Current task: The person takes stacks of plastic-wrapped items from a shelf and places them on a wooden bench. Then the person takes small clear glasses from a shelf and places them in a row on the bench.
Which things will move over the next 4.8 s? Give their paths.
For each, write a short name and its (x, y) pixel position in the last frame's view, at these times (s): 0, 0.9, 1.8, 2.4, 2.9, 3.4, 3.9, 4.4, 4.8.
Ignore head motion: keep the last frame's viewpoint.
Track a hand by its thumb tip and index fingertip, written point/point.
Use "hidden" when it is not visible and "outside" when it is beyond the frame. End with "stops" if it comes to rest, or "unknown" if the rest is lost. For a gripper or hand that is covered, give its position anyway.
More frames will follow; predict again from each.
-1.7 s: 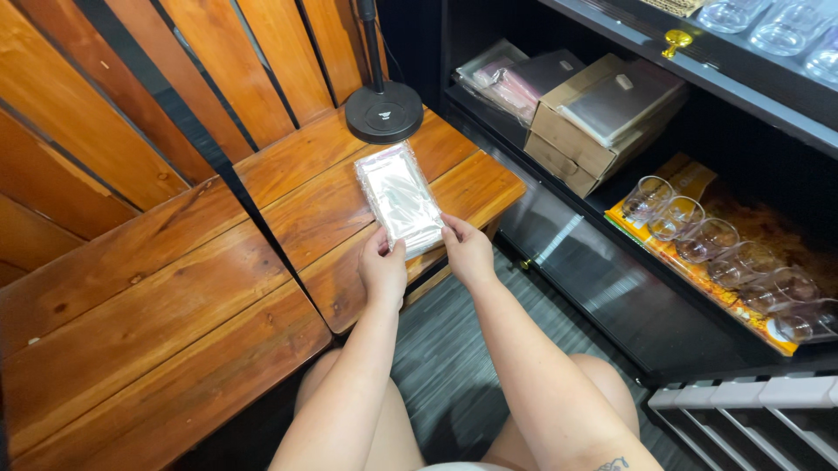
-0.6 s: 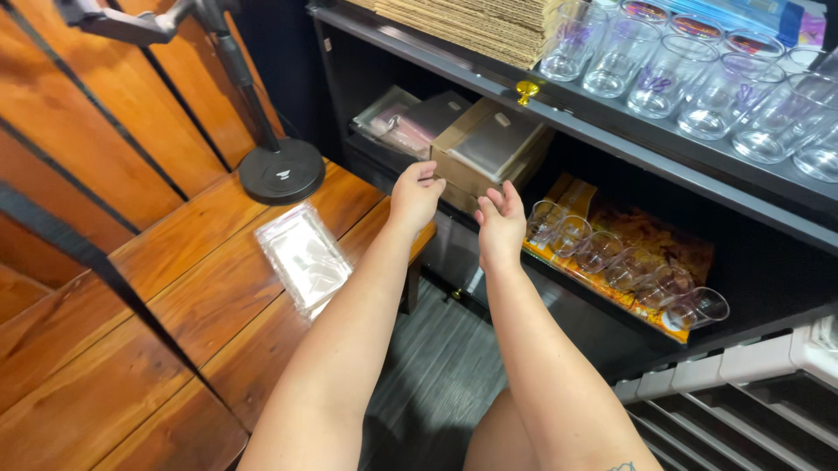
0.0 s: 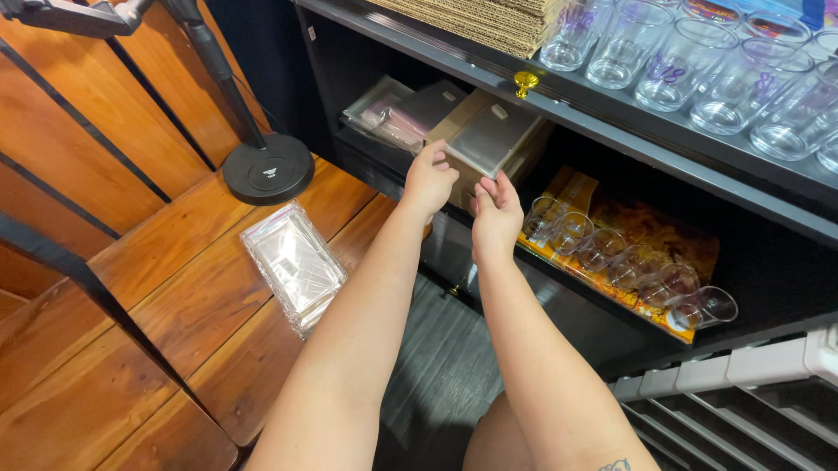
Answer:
clear bag pack with pink strip and label: (490, 135) (477, 160) (457, 193) (450, 197) (356, 223) (286, 258) (288, 266) (289, 271) (294, 271)
left hand: (455, 174)/(441, 144) (431, 181)/(421, 177) (423, 234)/(417, 213) (419, 240)/(415, 217) (333, 259)/(320, 236) (283, 298)/(258, 283) (306, 318)/(284, 309) (307, 317)/(273, 299) (309, 317)/(273, 296)
right hand: (479, 191)/(500, 174) (469, 211)/(478, 204) (470, 243)/(480, 235) (469, 245)/(478, 233) (391, 246)/(398, 232) (327, 273)/(332, 256) (342, 284)/(344, 273) (345, 292)/(339, 271) (348, 296)/(342, 277)

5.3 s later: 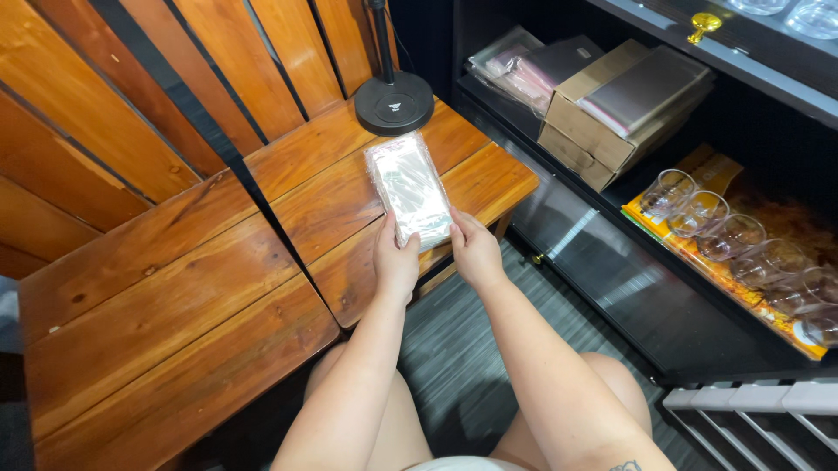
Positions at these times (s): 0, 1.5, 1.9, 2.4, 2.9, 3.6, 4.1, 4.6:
clear bag pack with pink strip: (642, 89) (642, 89) (642, 92) (641, 94) (635, 103) (619, 122) (608, 141) (586, 147)
left hand: (418, 236)/(389, 212) (580, 131)/(573, 97) (586, 128)/(581, 100) (586, 130)/(579, 102) (573, 136)/(567, 114) (563, 144)/(560, 144) (566, 158)/(555, 146) (550, 176)/(547, 153)
right hand: (454, 225)/(451, 207) (620, 154)/(642, 139) (615, 149)/(636, 137) (614, 149)/(632, 135) (614, 158)/(621, 150) (615, 166)/(615, 176) (603, 191)/(622, 185) (584, 202)/(602, 189)

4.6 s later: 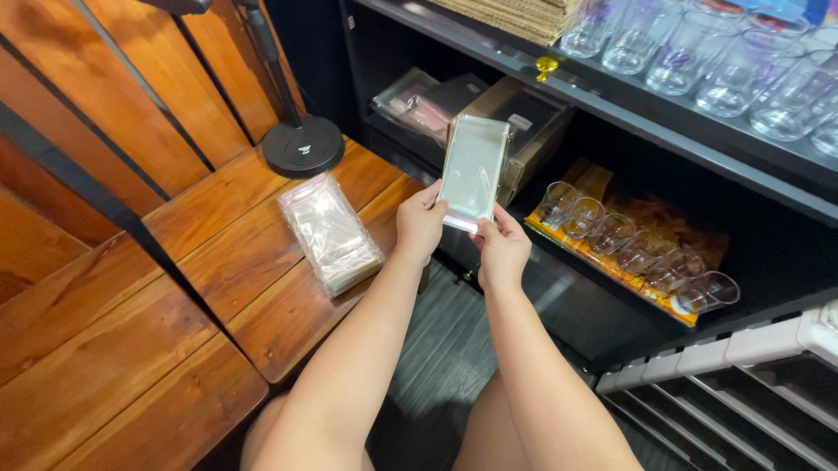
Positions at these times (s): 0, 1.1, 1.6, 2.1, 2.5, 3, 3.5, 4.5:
clear bag pack with pink strip: (473, 171) (320, 223) stops
thin clear bag pack with white label: (528, 122) (528, 122) (528, 122) (528, 122) (528, 122) (528, 122) (528, 122) (510, 130)
left hand: (445, 201)/(440, 181) (327, 264)/(304, 250) (327, 264)/(303, 251) (327, 265)/(305, 253) (323, 263)/(298, 251) (420, 179)/(411, 168) (477, 145)/(459, 123) (468, 155)/(458, 142)
right hand: (481, 220)/(495, 207) (360, 247)/(360, 229) (361, 253)/(356, 233) (360, 254)/(356, 238) (360, 249)/(359, 239) (482, 183)/(493, 170) (501, 169)/(521, 157) (500, 176)/(513, 166)

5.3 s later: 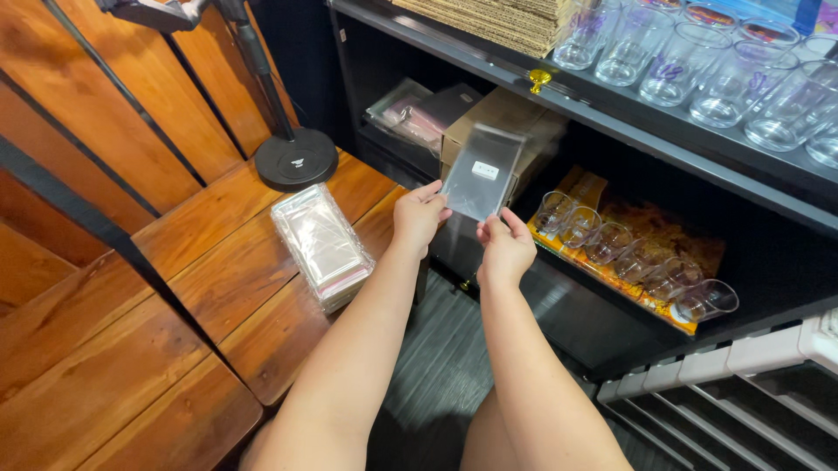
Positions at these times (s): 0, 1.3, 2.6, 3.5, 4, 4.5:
stack of clear plastic bag packs: (323, 253) (323, 253) (330, 252) (313, 260) (145, 307) outside
thin clear bag pack with white label: (482, 173) (327, 221) (321, 242) (302, 249) (125, 301) outside
left hand: (444, 196)/(438, 185) (336, 274)/(314, 263) (335, 266)/(317, 269) (294, 271)/(272, 268) (119, 332)/(96, 326) outside
right hand: (491, 216)/(502, 213) (374, 253)/(376, 239) (343, 267)/(363, 252) (316, 277)/(327, 259) (153, 331)/(167, 302) outside

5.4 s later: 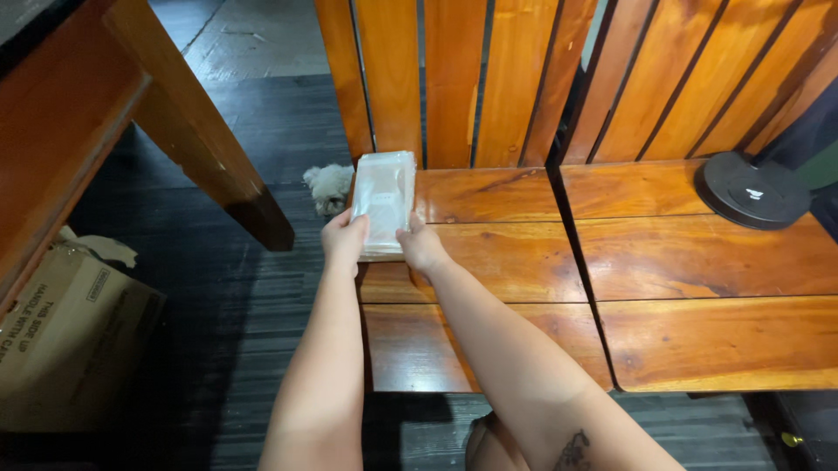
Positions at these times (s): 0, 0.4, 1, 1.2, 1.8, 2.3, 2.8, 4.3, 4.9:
thin clear bag pack with white label: (384, 199) (386, 199) (436, 221) (436, 222) (434, 212) (386, 196) (385, 202) hidden hidden
left hand: (369, 218)/(357, 210) (366, 214)/(348, 208) (449, 255)/(421, 241) (427, 255)/(405, 241) (409, 239)/(402, 235) (354, 213)/(352, 208) (361, 233)/(343, 219) (559, 317)/(562, 315) (570, 302)/(570, 298)
right hand: (393, 230)/(407, 214) (452, 237)/(456, 231) (505, 281)/(511, 265) (462, 260)/(481, 230) (461, 235)/(461, 221) (411, 223)/(420, 198) (440, 262)/(440, 249) outside outside

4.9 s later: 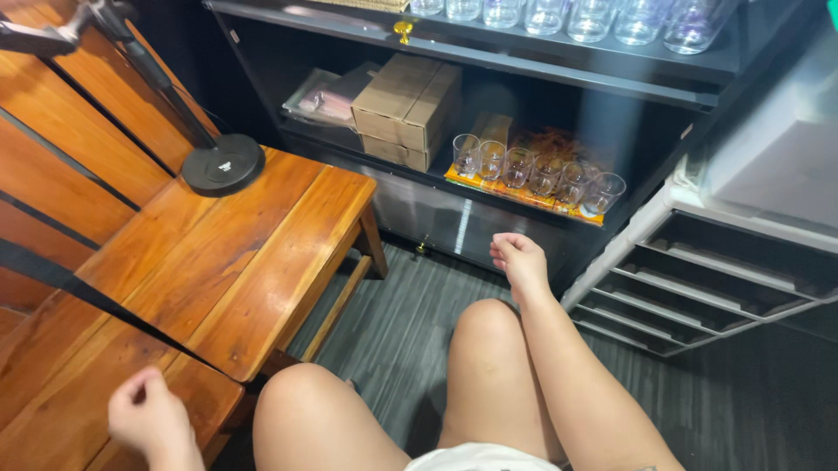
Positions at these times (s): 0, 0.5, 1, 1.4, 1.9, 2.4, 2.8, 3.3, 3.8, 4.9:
small clear shot glass: (465, 154) (465, 154) (465, 154) (464, 155) (467, 161) (450, 164) (382, 162) (285, 175) (268, 162) (268, 158)
left hand: (152, 373)/(149, 370) (422, 189)/(419, 175) (454, 172)/(450, 141) (458, 170)/(457, 141) (462, 178)/(458, 154) (458, 174)/(444, 154) (396, 171)/(374, 155) (300, 186)/(274, 172) (279, 173)/(254, 160) (282, 178)/(259, 166)
right hand: (496, 237)/(494, 241) (464, 197)/(478, 183) (454, 179)/(478, 161) (454, 183)/(478, 165) (459, 185)/(479, 167) (454, 187)/(464, 167) (392, 180)/(397, 160) (300, 191)/(298, 172) (282, 176)/(278, 161) (286, 178)/(282, 153)

